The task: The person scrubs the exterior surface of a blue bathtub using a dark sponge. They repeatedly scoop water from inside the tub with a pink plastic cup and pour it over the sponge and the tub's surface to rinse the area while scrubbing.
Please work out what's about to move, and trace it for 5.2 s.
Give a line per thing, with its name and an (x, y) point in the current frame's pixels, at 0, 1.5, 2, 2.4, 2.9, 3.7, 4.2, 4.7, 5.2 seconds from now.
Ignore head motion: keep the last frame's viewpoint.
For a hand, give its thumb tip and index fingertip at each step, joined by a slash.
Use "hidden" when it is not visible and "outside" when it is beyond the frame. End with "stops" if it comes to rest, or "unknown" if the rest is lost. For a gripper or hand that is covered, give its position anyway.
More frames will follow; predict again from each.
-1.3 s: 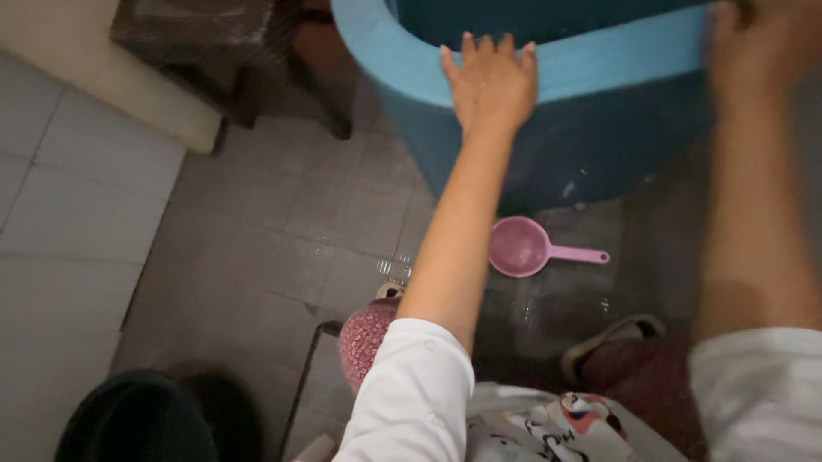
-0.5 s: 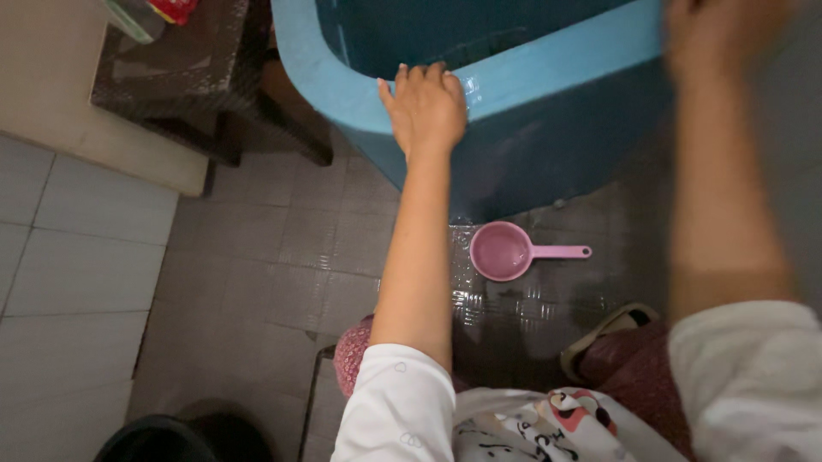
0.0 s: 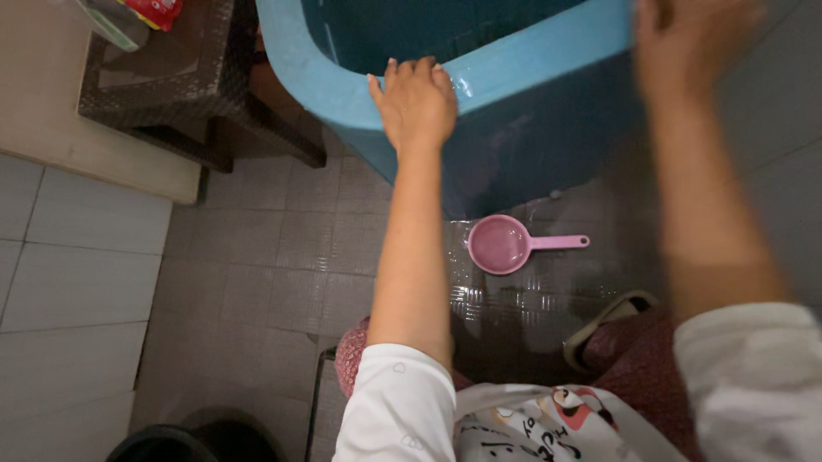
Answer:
dark scrub brush: (658, 13) (548, 111) (564, 108) (568, 129) (582, 105) (569, 131) (506, 144) (504, 144) (508, 155)
left hand: (435, 67)/(429, 59) (442, 60)/(438, 57) (441, 57)/(437, 54) (441, 54)/(438, 48) (449, 51)/(444, 48) (449, 55)/(446, 51) (453, 55)/(450, 53) stops
right hand: (654, 21)/(667, 9) (522, 121)/(563, 92) (548, 106)/(606, 89) (571, 117)/(597, 115) (579, 102)/(620, 95) (572, 123)/(604, 120) (494, 150)/(541, 133) (499, 150)/(543, 135) (507, 154)/(546, 144)

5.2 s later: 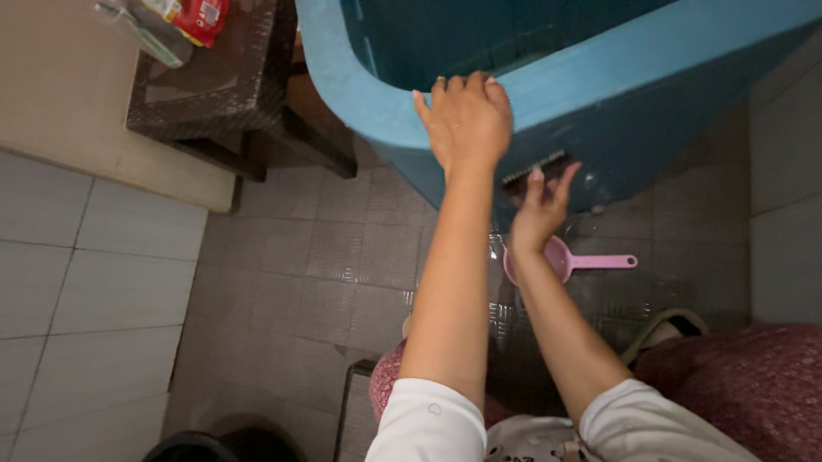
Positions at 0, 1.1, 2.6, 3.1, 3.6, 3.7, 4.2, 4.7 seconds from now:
dark scrub brush: (537, 175) (594, 118) (560, 50) (548, 48) outside outside (577, 8) (470, 104)
blue plastic tub: (539, 74) (539, 74) (509, 57) (496, 62) (480, 57) (477, 56) (460, 78) (460, 78)
left hand: (488, 81)/(480, 79) (484, 76)/(475, 76) (419, 84)/(406, 97) (437, 85)/(418, 103) (486, 91)/(457, 114) (489, 89)/(460, 113) (477, 80)/(465, 101) (417, 93)/(416, 91)
right hand: (536, 174)/(577, 163) (563, 131)/(603, 96) (551, 65)/(560, 30) (534, 60)/(551, 14) (601, 17)/outside (605, 11)/outside (568, 30)/outside (470, 129)/(467, 103)

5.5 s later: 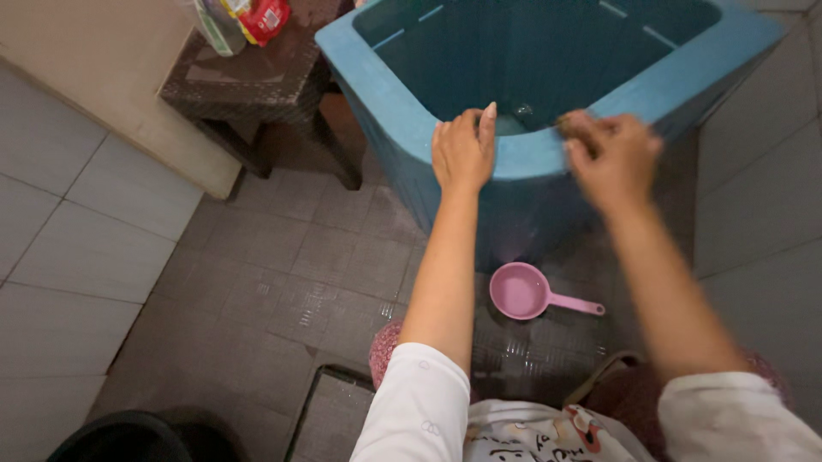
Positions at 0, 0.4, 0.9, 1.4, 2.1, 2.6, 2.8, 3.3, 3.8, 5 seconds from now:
dark scrub brush: (578, 131) (621, 108) (625, 112) (514, 143) (597, 146) (575, 179) (654, 153) (526, 200) (638, 174) (636, 172)
blue plastic tub: (533, 100) (533, 100) (533, 100) (533, 100) (533, 100) (533, 100) (533, 100) (533, 100) (533, 100) (571, 105)
left hand: (493, 108)/(483, 117) (492, 107)/(481, 118) (491, 108)/(480, 119) (490, 107)/(481, 118) (495, 103)/(485, 116) (502, 104)/(492, 115) (506, 106)/(495, 118) (507, 104)/(495, 116) (510, 103)/(497, 115) (512, 127)/(485, 143)
right hand: (572, 149)/(577, 125) (613, 124)/(627, 100) (618, 132)/(628, 108) (509, 158)/(510, 130) (573, 163)/(604, 137) (552, 188)/(589, 167) (639, 152)/(683, 138) (510, 210)/(536, 191) (624, 173)/(670, 164) (588, 162)/(666, 159)

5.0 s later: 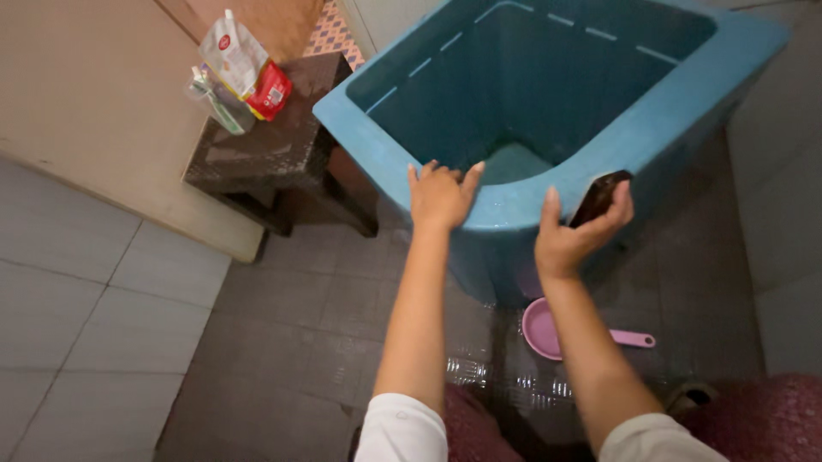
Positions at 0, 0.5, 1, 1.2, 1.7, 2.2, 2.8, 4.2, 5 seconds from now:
dark scrub brush: (600, 199) (613, 197) (696, 121) (698, 83) (688, 46) (638, 88) (612, 102) (477, 172) (504, 140)
blue plastic tub: (533, 139) (530, 133) (523, 125) (504, 116) (506, 113) stops
left hand: (478, 168)/(460, 183) (492, 163)/(466, 192) (584, 157)/(536, 174) (613, 136)/(554, 151) (665, 104)/(593, 123) (500, 113)/(479, 133) (453, 133)/(445, 138) (444, 133)/(441, 138) (445, 132)/(439, 138)
right hand: (554, 193)/(624, 184) (576, 203)/(643, 186) (662, 153)/(718, 102) (678, 119)/(717, 58) (684, 75)/(694, 30) (620, 104)/(632, 77) (599, 120)/(601, 106) (471, 190)/(469, 159) (500, 156)/(504, 126)

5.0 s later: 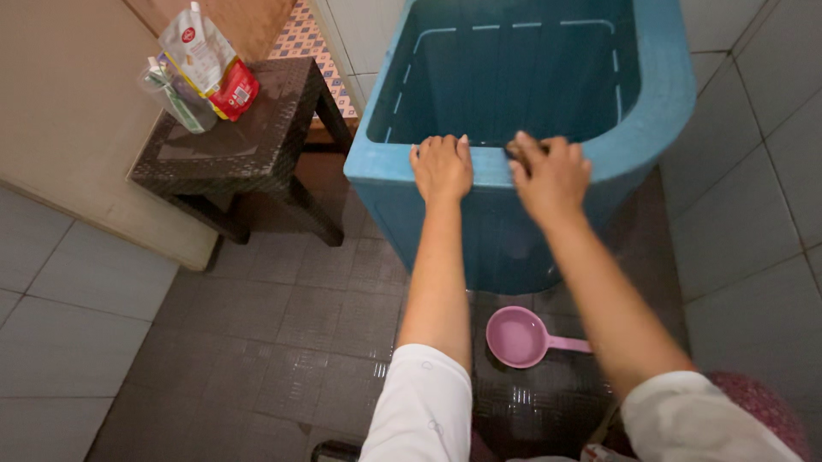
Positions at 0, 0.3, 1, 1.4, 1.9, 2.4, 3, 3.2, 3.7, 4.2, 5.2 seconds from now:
dark scrub brush: (521, 153) (539, 145) (590, 136) (588, 143) (528, 161) (484, 156) (458, 168) (431, 178) (490, 200) (414, 211) (479, 207)
blue plastic tub: (518, 128) (518, 128) (547, 133) (544, 142) (551, 143) stops
left hand: (464, 138)/(455, 145) (441, 135)/(423, 144) (484, 152)/(456, 160) (483, 162)/(456, 170) (436, 167)/(413, 156) (431, 166)/(397, 157) (409, 157)/(407, 152) (408, 158)/(408, 153) (367, 199)/(400, 184) (365, 204)/(412, 194) (397, 194)/(392, 189)
right hand: (516, 168)/(523, 140) (527, 154)/(538, 125) (578, 146)/(588, 121) (579, 154)/(586, 131) (524, 176)/(526, 156) (480, 173)/(482, 149) (453, 180)/(454, 159) (426, 198)/(421, 173) (490, 218)/(480, 205) (426, 225)/(404, 223) (483, 216)/(463, 218)

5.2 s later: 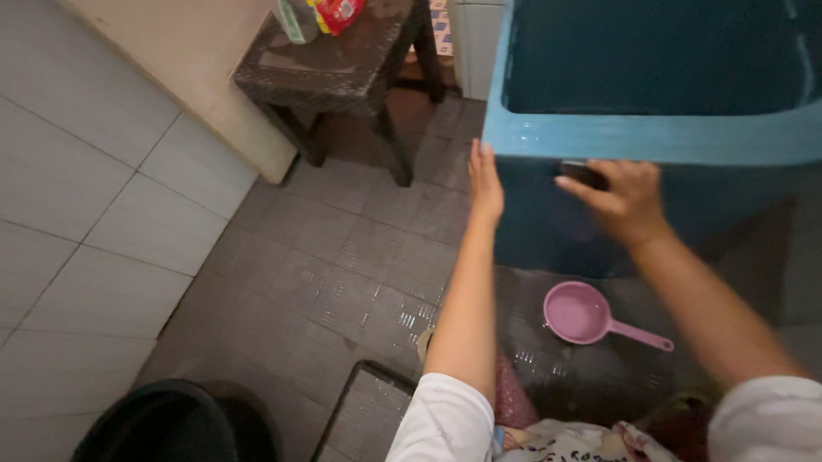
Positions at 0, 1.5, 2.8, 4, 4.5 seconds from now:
dark scrub brush: (583, 175) (652, 190) (781, 199) outside (710, 242)
blue plastic tub: (649, 113) (621, 114) (623, 108) (615, 139) (621, 139)
left hand: (484, 147)/(472, 141) (660, 145)/(634, 105) outside/(766, 95) outside/(766, 96) outside/(771, 95)
right hand: (584, 185)/(560, 185) (626, 209)/(624, 198) (741, 210)/(790, 187) outside (718, 231)/(749, 232)

